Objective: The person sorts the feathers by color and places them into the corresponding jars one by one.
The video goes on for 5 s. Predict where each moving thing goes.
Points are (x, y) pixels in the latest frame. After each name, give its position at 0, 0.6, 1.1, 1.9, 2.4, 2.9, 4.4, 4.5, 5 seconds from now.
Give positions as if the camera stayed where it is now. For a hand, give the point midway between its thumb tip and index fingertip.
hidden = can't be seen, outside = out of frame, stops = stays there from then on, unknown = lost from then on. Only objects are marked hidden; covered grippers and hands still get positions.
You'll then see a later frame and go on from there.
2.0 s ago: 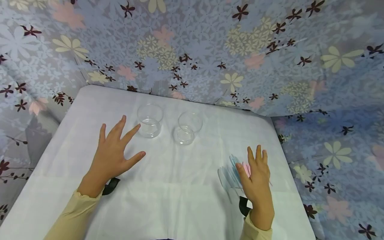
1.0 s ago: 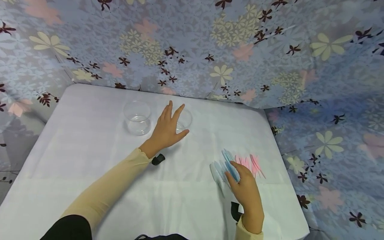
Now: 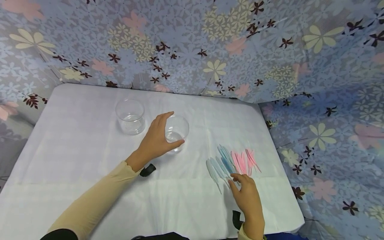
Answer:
clear round jar: (175, 133) (174, 153) (175, 154) (172, 156) (172, 157) (172, 157) (172, 160) stops
left hand: (184, 127) (183, 149) (184, 149) (181, 153) (180, 155) (179, 155) (180, 156) stops
right hand: (234, 177) (236, 185) (235, 187) (234, 189) (234, 189) (233, 189) (231, 183) (231, 181) (237, 169)

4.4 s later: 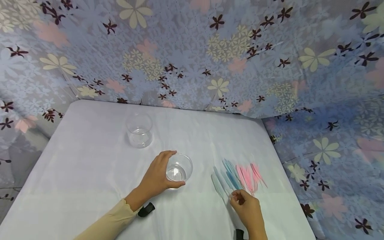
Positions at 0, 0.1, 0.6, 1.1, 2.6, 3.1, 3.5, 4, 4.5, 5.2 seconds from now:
pale blue feather: (223, 182) (223, 181) (219, 177) (203, 165) (176, 175) (177, 175) stops
right hand: (236, 196) (236, 194) (242, 181) (231, 166) (189, 172) (190, 170) (217, 173) (242, 194) (243, 199) (243, 199)

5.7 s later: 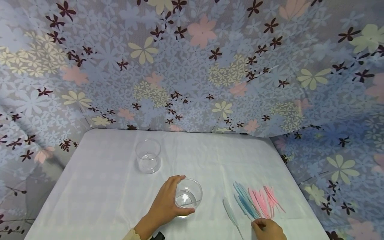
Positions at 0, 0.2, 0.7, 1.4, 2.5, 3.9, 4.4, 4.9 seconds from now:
light blue feather: (242, 207) (241, 205) (231, 196) (199, 191) (186, 194) (183, 202) stops
right hand: (256, 224) (256, 221) (247, 202) (220, 195) (197, 194) (264, 214) (261, 219) (261, 222)

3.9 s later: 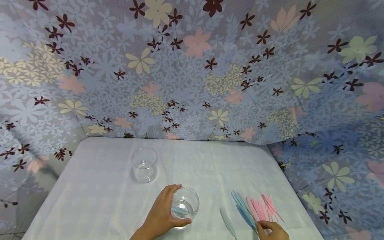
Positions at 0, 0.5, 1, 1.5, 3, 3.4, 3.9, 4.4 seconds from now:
darker blue feather: (244, 214) (244, 214) (244, 214) (248, 215) (201, 192) (192, 199) (185, 201) (179, 203)
right hand: (261, 222) (258, 228) (259, 231) (260, 231) (219, 198) (211, 202) (202, 203) (194, 204)

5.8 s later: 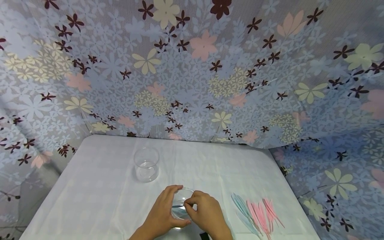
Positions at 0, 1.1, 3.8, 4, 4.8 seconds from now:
pale gray-blue feather: (226, 220) (226, 220) (224, 220) (224, 217) (208, 198)
right hand: (190, 204) (229, 221) (237, 228) (237, 224) (228, 201)

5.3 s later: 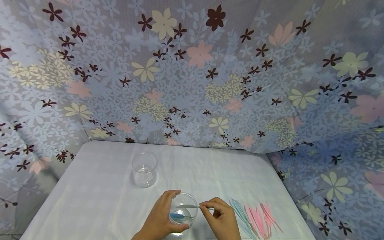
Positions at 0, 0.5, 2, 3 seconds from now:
pale gray-blue feather: (187, 207) (179, 207) (180, 212) (180, 212)
right hand: (204, 204) (191, 205) (218, 202) (253, 225)

